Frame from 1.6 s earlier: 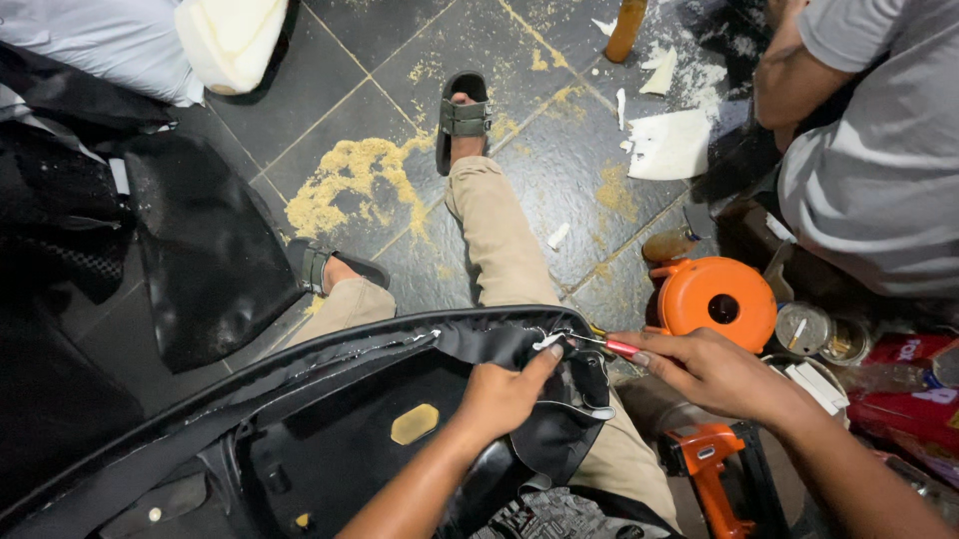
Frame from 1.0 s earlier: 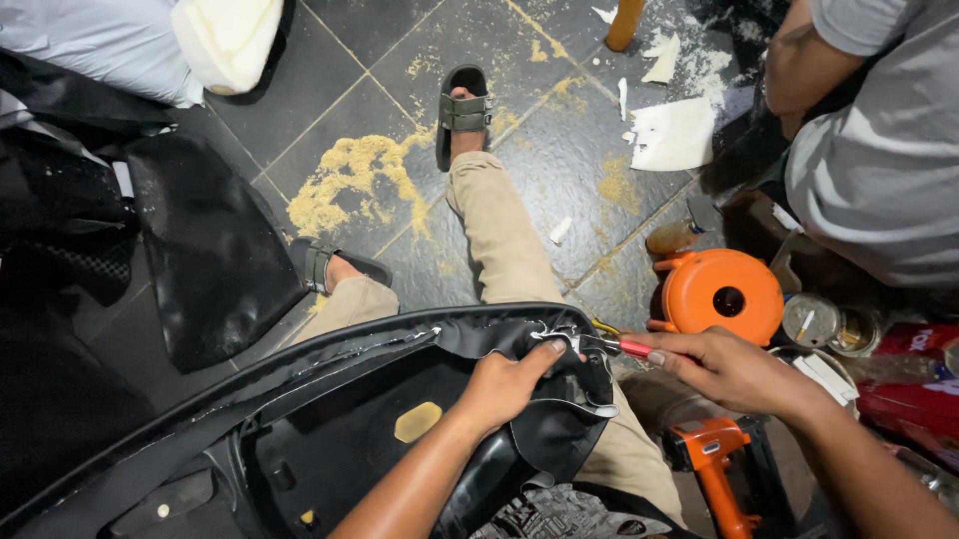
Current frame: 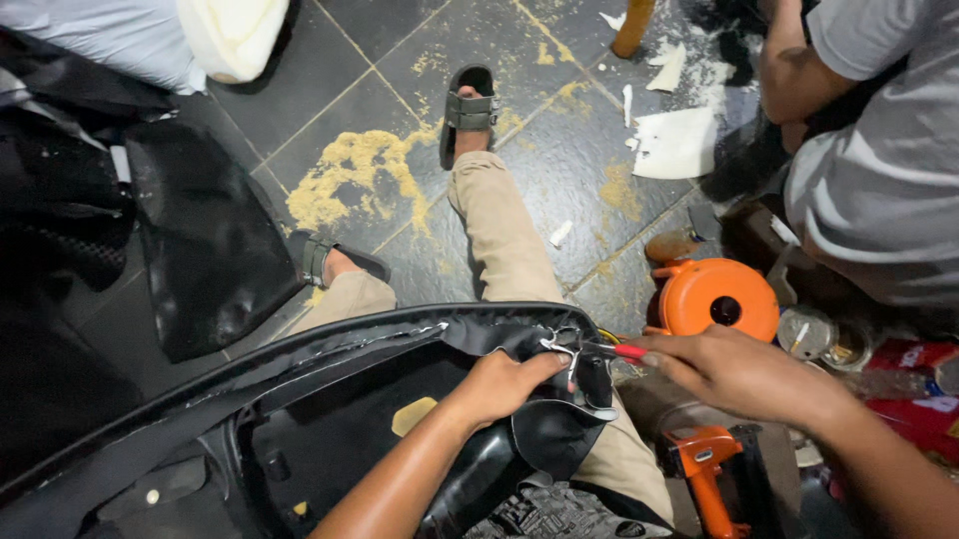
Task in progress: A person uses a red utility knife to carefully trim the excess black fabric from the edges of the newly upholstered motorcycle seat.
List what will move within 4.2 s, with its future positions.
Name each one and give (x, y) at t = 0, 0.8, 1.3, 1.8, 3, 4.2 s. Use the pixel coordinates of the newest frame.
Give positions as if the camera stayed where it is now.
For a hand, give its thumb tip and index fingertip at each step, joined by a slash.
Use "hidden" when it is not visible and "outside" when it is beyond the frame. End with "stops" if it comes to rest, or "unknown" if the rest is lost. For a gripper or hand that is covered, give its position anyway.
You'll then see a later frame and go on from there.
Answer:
red utility knife: (629, 352) (677, 329) (639, 356) (628, 360) (617, 342) (476, 277)
black motorcycle seat: (300, 437) (286, 447) (288, 437) (292, 436) (199, 504) (222, 504)
left hand: (561, 363)/(571, 386) (541, 395)/(578, 363) (540, 358)/(554, 334) (558, 369)/(565, 364) (454, 391)/(460, 375) (501, 361)/(503, 362)
right hand: (655, 372)/(629, 356) (706, 358)/(681, 350) (661, 393)/(632, 349) (651, 376)/(608, 352) (640, 361)/(626, 317) (503, 270)/(461, 300)

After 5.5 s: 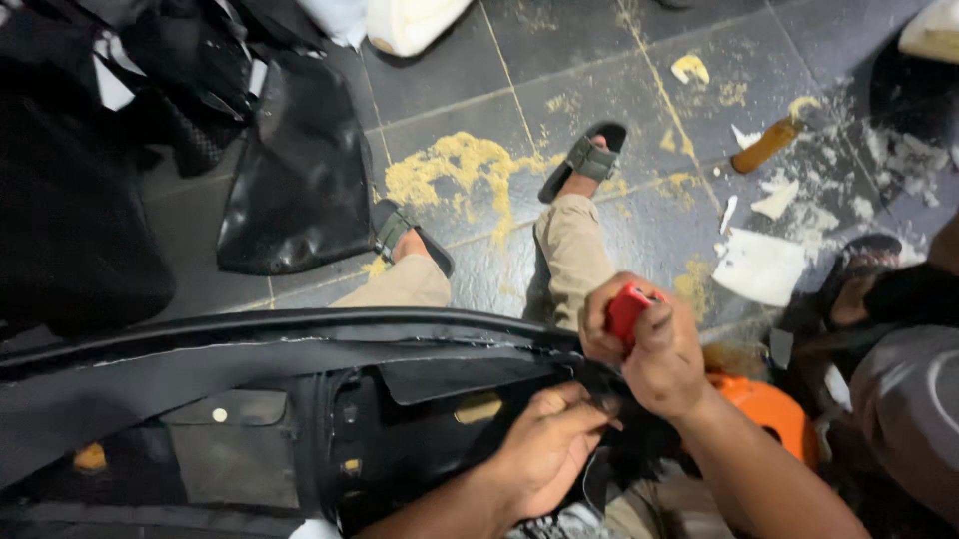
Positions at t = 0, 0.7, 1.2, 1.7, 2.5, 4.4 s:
red utility knife: (626, 313) (601, 319) (568, 321) (543, 298) (501, 284) (529, 336)
black motorcycle seat: (307, 427) (304, 429) (304, 437) (294, 433) (281, 431) (296, 457)
left hand: (616, 416)/(612, 416) (629, 473)/(635, 467) (621, 495)/(641, 476) (592, 465)/(582, 470) (506, 445)/(475, 463) unknown
right hand: (660, 321)/(595, 337) (632, 325)/(569, 348) (589, 331)/(539, 345) (561, 303)/(517, 321) (511, 285)/(484, 311) (561, 319)/(511, 317)

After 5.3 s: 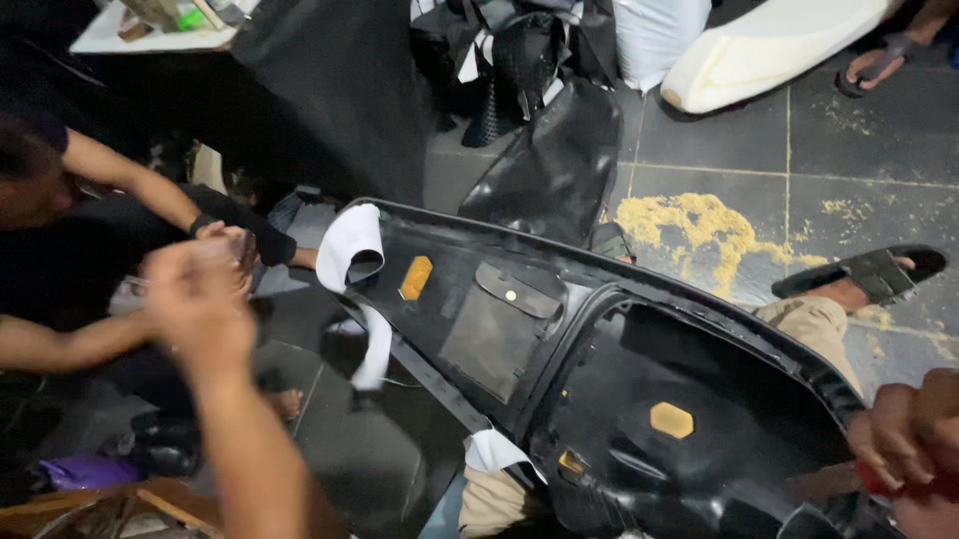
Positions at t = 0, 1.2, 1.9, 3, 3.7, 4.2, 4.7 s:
red utility knife: (892, 476) (658, 419) (600, 384) (583, 364) (563, 353) (620, 340) (789, 506)
black motorcycle seat: (569, 367) (669, 418) (670, 391) (647, 396) (646, 397) (667, 405) (738, 470)
black fabric offcut with white backing: (348, 255) (549, 418) (527, 462) (589, 475) (612, 461) (416, 510) hidden
left hand: (214, 255)/(202, 253) (495, 376)/(496, 373) (526, 368)/(516, 390) (524, 409)/(486, 426) (516, 412)/(479, 421) (358, 413)/(359, 408) (620, 366)/(635, 320)
right hand: (958, 412)/(956, 460) (705, 487)/(684, 462) (635, 423)/(614, 382) (643, 397)/(599, 360) (627, 376)/(572, 348) (667, 364)/(632, 338) outside/(800, 521)

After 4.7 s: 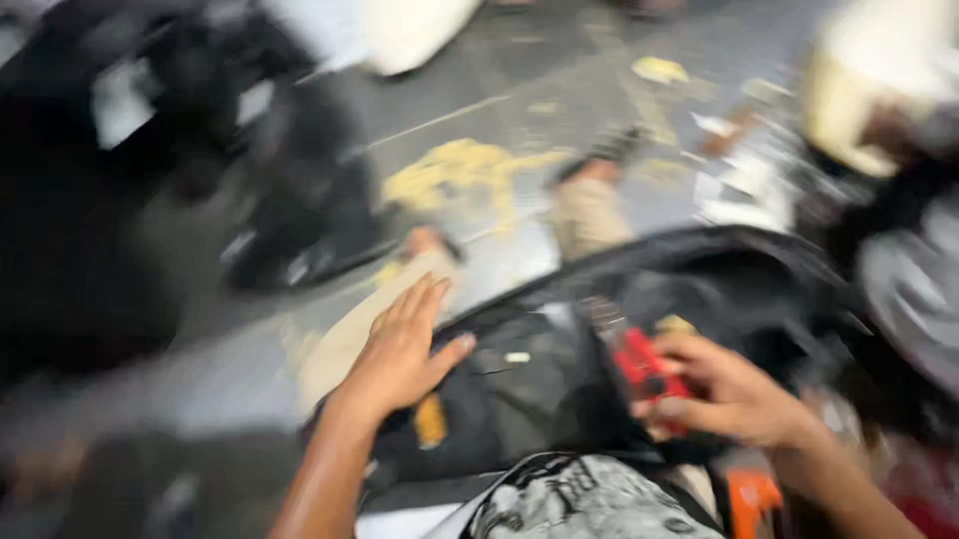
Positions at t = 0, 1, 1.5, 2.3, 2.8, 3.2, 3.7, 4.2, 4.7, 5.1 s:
red utility knife: (641, 367) (728, 234) outside (566, 173) (338, 284) (279, 315) (294, 318) (321, 320) (369, 296) (345, 286)
black motorcycle seat: (599, 374) (602, 185) (631, 189) (415, 358) (389, 362) (385, 362) (391, 360) (406, 357) (415, 364) (366, 370)
left hand: (468, 356)/(452, 304) (549, 28)/(528, 41) (392, 264)/(440, 225) (243, 433)/(220, 451) (264, 384)/(289, 395) (272, 350)/(279, 364) (285, 363)/(306, 361) (303, 377)/(315, 386) (307, 394)/(312, 387) (261, 386)/(212, 375)
right hand: (665, 409)/(653, 371) (700, 208)/(683, 230) (634, 55)/(654, 46) (561, 228)/(574, 203) (386, 301)/(345, 279) (343, 327)/(270, 320) (354, 316)/(272, 333) (378, 311)/(300, 328) (428, 292)/(344, 310) (392, 312)/(322, 298)

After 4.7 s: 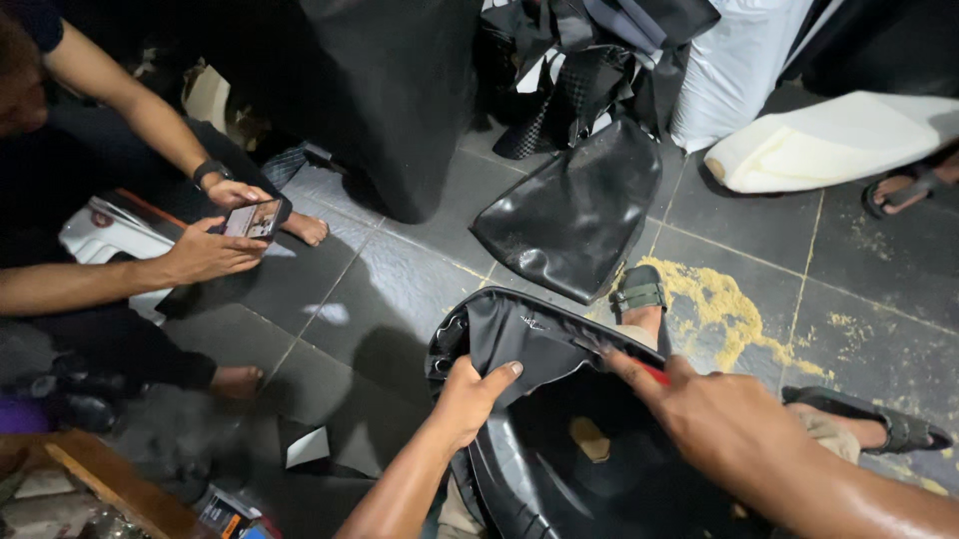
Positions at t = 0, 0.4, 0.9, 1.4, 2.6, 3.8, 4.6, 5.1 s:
red utility knife: (641, 368) (647, 352) (629, 339) (626, 351) (680, 382) (693, 392) (725, 407) (706, 402)
black motorcycle seat: (622, 449) (643, 444) (644, 438) (634, 440) (685, 480) (680, 478) (718, 502) (738, 502)
left hand: (520, 374)/(522, 370) (541, 359)/(524, 321) (561, 352)/(561, 342) (558, 356)/(551, 349) (607, 370)/(586, 378) (606, 406)/(590, 402) (648, 403)/(641, 389) (677, 412)/(648, 420)
right hand: (691, 416)/(612, 358) (659, 404)/(624, 344) (646, 384)/(613, 337) (650, 386)/(598, 338) (700, 441)/(667, 377) (689, 438)/(659, 374) (738, 462)/(710, 401) (722, 461)/(695, 401)

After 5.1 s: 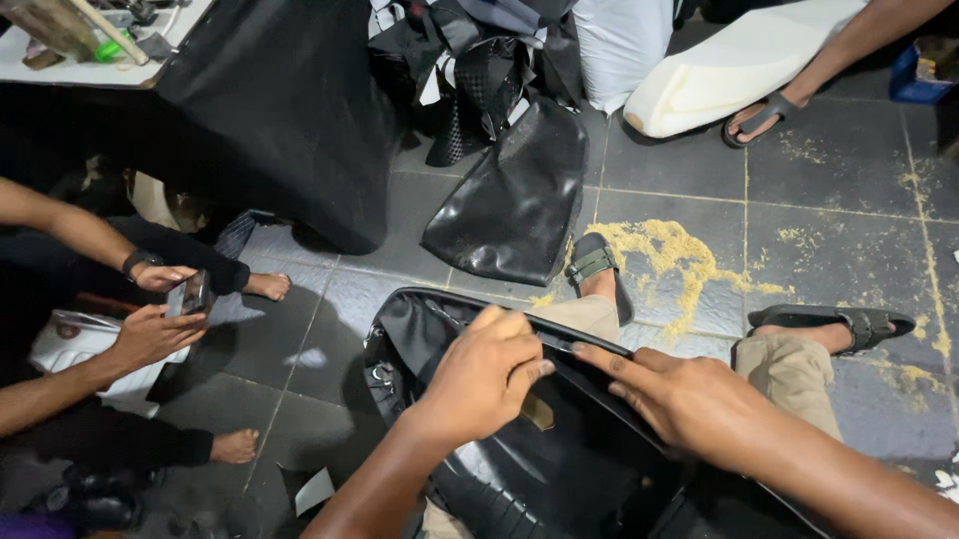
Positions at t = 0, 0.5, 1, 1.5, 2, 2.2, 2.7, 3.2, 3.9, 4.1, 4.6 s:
red utility knife: (592, 355) (624, 364) (638, 367) (627, 368) (690, 401) (685, 394) (690, 392) (683, 397) (729, 443) (754, 455) (791, 477)
black motorcycle seat: (614, 442) (622, 444) (626, 460) (637, 460) (675, 485) (678, 493) (651, 475) (684, 482) (767, 512) (802, 511) (693, 498)
left hand: (549, 373)/(527, 387) (553, 411)/(547, 428) (574, 393)/(550, 351) (595, 380)/(593, 393) (617, 454)/(613, 461) (623, 427)/(613, 438) (637, 407)/(600, 381) (657, 400)/(650, 412) (680, 463)/(633, 476) (686, 502)/(638, 511) (689, 523)/(677, 459)
right hand: (617, 406)/(581, 357) (656, 420)/(620, 365) (667, 411)/(632, 365) (651, 417)/(617, 367) (715, 453)/(685, 394) (710, 446)/(677, 393) (717, 442)/(684, 390) (705, 448)/(676, 394) (755, 499)/(725, 441) (776, 516)/(744, 455) (765, 502)/(782, 442)

